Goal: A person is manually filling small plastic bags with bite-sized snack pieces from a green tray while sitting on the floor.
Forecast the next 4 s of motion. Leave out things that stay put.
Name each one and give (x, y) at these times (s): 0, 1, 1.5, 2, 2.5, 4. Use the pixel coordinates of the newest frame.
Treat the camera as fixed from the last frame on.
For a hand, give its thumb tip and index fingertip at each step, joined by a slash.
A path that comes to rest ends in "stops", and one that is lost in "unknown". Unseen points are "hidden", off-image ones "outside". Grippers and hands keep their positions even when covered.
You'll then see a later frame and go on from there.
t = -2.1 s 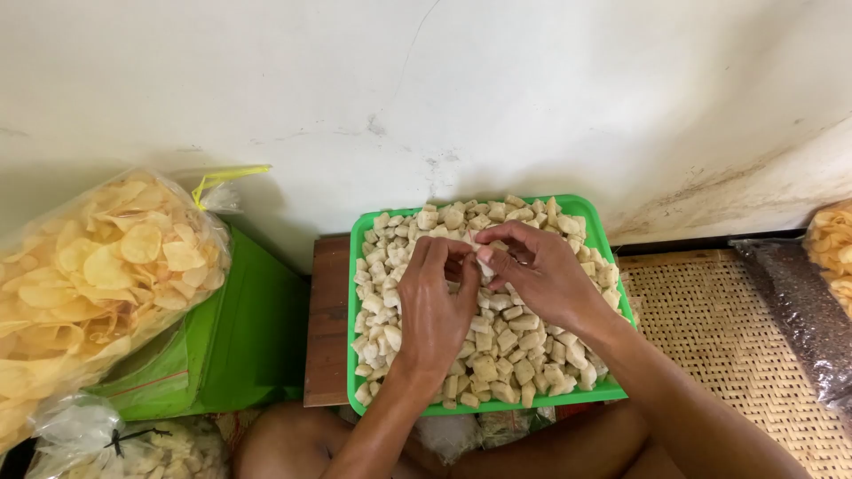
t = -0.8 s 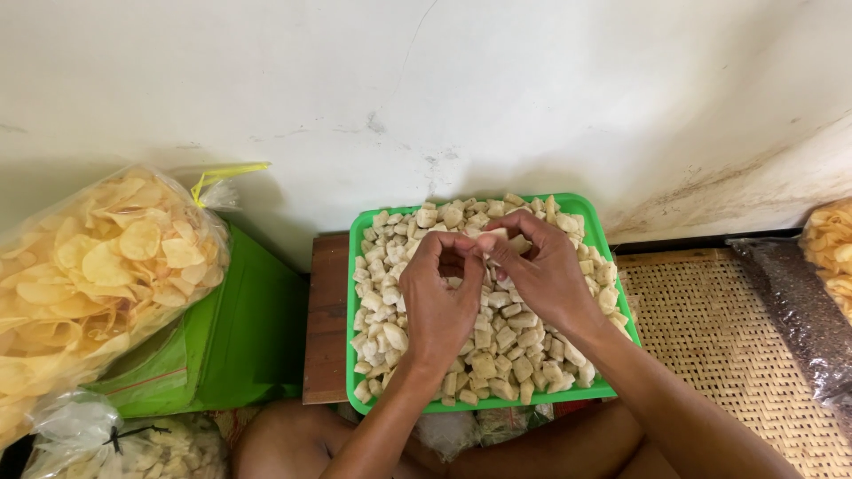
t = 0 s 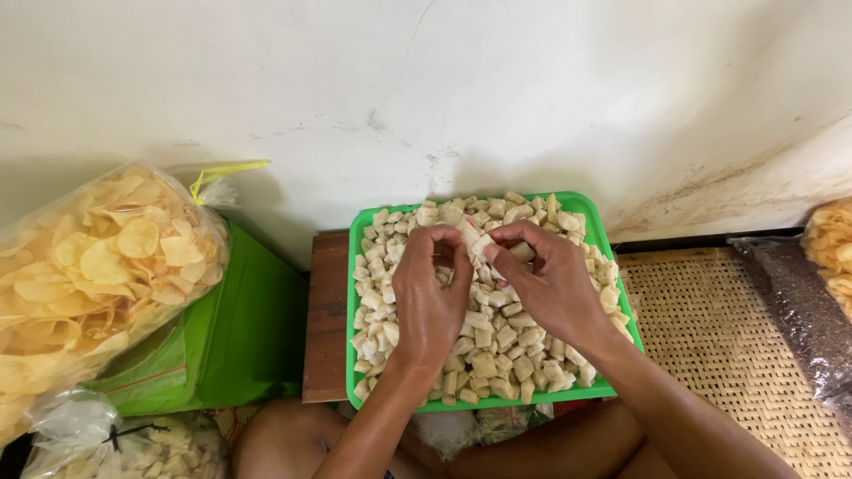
small clear zip bag with red seal: (477, 249) (474, 253) (472, 261) (444, 256) (462, 260) (454, 243)
left hand: (458, 247)/(456, 239) (466, 267)/(466, 255) (465, 264)/(454, 249) (432, 257)/(426, 233) (466, 262)/(452, 234) (440, 246)/(437, 240)
right hand: (491, 248)/(486, 243) (480, 258)/(482, 253) (480, 249)/(487, 252) (490, 253)/(476, 229) (473, 263)/(477, 263) (498, 277)/(497, 260)

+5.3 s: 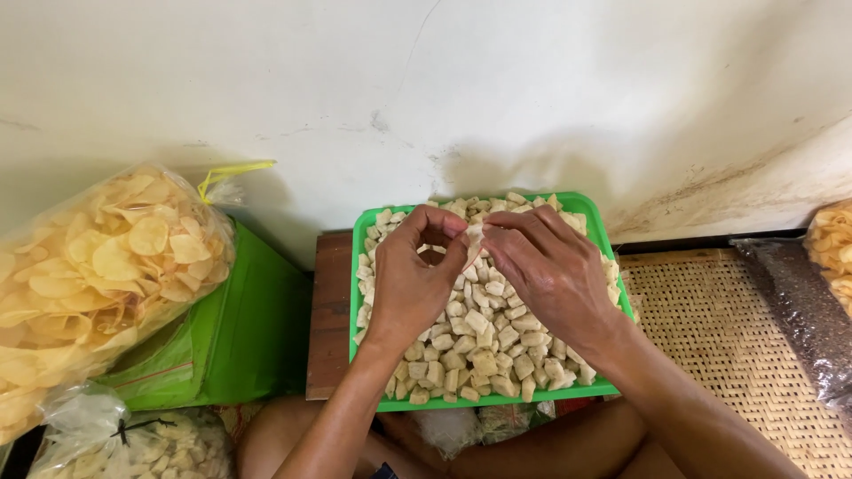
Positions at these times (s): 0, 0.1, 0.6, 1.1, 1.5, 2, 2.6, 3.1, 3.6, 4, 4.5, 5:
small clear zip bag with red seal: (470, 246) (469, 245) (478, 249) (474, 250) (475, 250) (485, 250) (490, 247) (457, 230) (461, 240) (459, 238) (444, 239) (450, 235)
pale snack piece: hidden hidden hidden hidden hidden hidden hidden (495, 289) (476, 233) (465, 230) hidden hidden
left hand: (462, 241)/(463, 232) (461, 239)/(462, 228) (473, 244)/(470, 231) (464, 237)/(459, 224) (474, 238)/(462, 220) (478, 261)/(477, 245) (485, 259)/(483, 248) (438, 229)/(430, 218) (445, 236)/(439, 218) (447, 227)/(438, 212) (444, 213)/(429, 199) (486, 258)/(467, 223)
right hand: (491, 238)/(485, 236) (489, 234)/(481, 234) (482, 242)/(473, 226) (479, 245)/(477, 238) (472, 248)/(476, 245) (486, 248)/(501, 242) (492, 258)/(498, 247) (505, 301)/(501, 288) (494, 238)/(478, 220) (480, 235)/(480, 230) (455, 260)/(451, 232) (481, 222)/(478, 223)

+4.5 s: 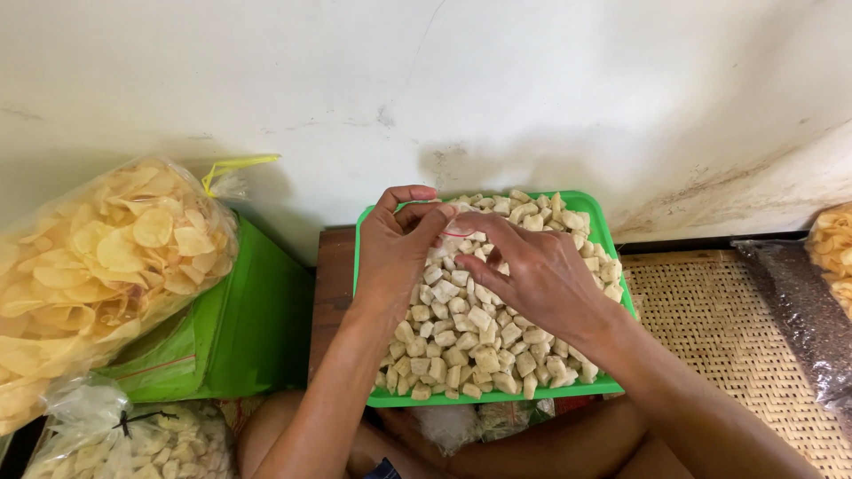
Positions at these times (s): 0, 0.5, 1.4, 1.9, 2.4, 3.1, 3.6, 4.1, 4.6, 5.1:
small clear zip bag with red seal: (450, 236) (456, 232) (464, 250) (469, 258) (470, 259) (469, 254) (471, 244) (470, 244) (466, 244) (478, 242)
left hand: (450, 210)/(435, 196) (492, 255)/(472, 221) (476, 243)/(482, 242) (482, 250)/(486, 252) (461, 252)/(469, 248) (463, 247)/(471, 241) (468, 239)/(476, 226) (460, 221)/(473, 211) (466, 206)/(472, 194) (486, 220)/(488, 218)
right hand: (460, 257)/(457, 229) (487, 219)/(484, 221) (489, 238)/(483, 234) (486, 240)/(486, 234) (523, 268)/(515, 260) (520, 254)/(513, 249) (495, 223)/(480, 198) (485, 215)/(483, 209) (482, 215)/(479, 213) (484, 214)/(478, 204)

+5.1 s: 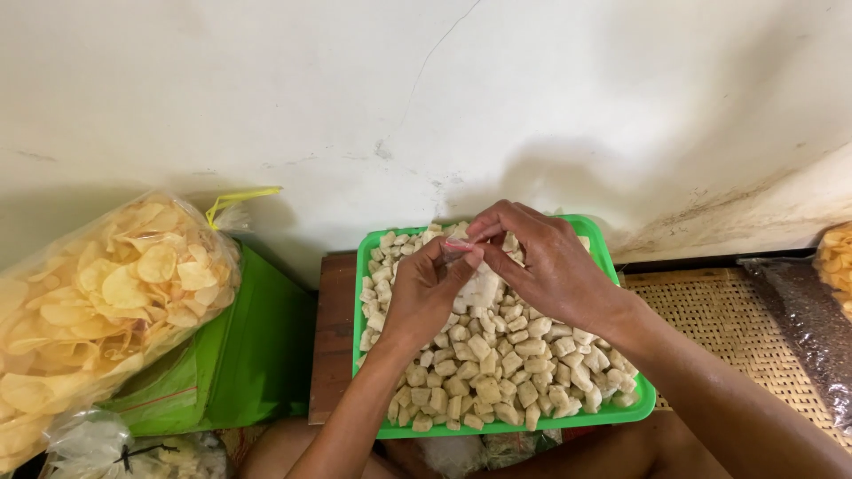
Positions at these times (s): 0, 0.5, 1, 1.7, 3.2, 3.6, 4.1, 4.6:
small clear zip bag with red seal: (474, 273) (469, 274) (465, 275) (485, 270) (480, 281) (476, 287) stops
left hand: (482, 251)/(485, 248) (479, 251)/(484, 239) (472, 248)/(465, 252) (493, 292)/(472, 265) (494, 267)/(484, 252) (483, 264)/(472, 258) (476, 262)/(467, 261) (492, 273)/(480, 264)
right hand: (479, 246)/(473, 236) (488, 250)/(483, 241) (481, 257)/(483, 243) (494, 241)/(492, 234) (494, 253)/(497, 239) (492, 262)/(491, 247) (500, 264)/(494, 245) (488, 266)/(490, 237)

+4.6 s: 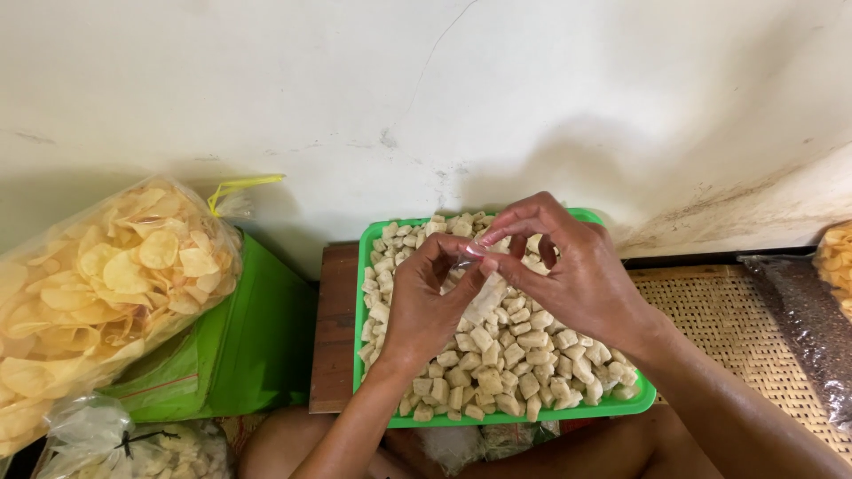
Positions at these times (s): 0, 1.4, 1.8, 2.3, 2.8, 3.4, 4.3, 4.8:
small clear zip bag with red seal: (483, 282) (490, 286) (501, 292) (488, 285) (455, 260) (446, 253) (465, 265) (470, 267)
pale snack piece: hidden hidden hidden hidden hidden hidden (498, 260) (479, 257)
left hand: (497, 263)/(485, 254) (469, 233)/(475, 247) (485, 283)/(483, 278) (496, 286)/(483, 286) (457, 258)/(443, 261) (440, 243)/(431, 239) (458, 260)/(456, 250) (467, 253)/(464, 237)
right hand: (494, 256)/(497, 226) (506, 254)/(501, 249) (500, 259)/(496, 253) (490, 267)/(495, 279) (509, 314)/(515, 302) (527, 321)/(513, 310) (509, 267)/(506, 246) (490, 256)/(485, 260)

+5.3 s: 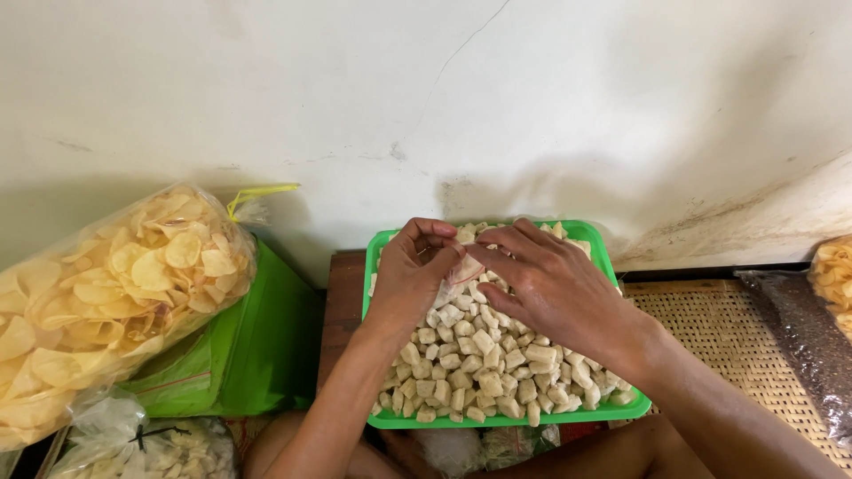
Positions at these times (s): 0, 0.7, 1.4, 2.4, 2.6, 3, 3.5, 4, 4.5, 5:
small clear zip bag with red seal: (459, 270) (471, 277) (470, 285) (477, 281) (476, 289) (478, 296) (477, 299) (478, 302) (479, 304) (479, 310)
left hand: (460, 252)/(453, 234) (466, 256)/(468, 244) (479, 264)/(474, 256) (477, 265)/(462, 246) (487, 278)/(469, 254) (481, 279)/(456, 268) (480, 275)/(456, 250) (483, 289)/(476, 265) (478, 290)/(464, 277) (481, 289)/(457, 279)
right hand: (485, 282)/(478, 265) (494, 245)/(488, 247) (491, 258)/(498, 270) (502, 268)/(503, 268) (501, 273)/(502, 276) (505, 281)/(506, 283) (503, 274)/(502, 279) (500, 281)/(498, 284) (499, 289)/(499, 289) (507, 284)/(508, 290)

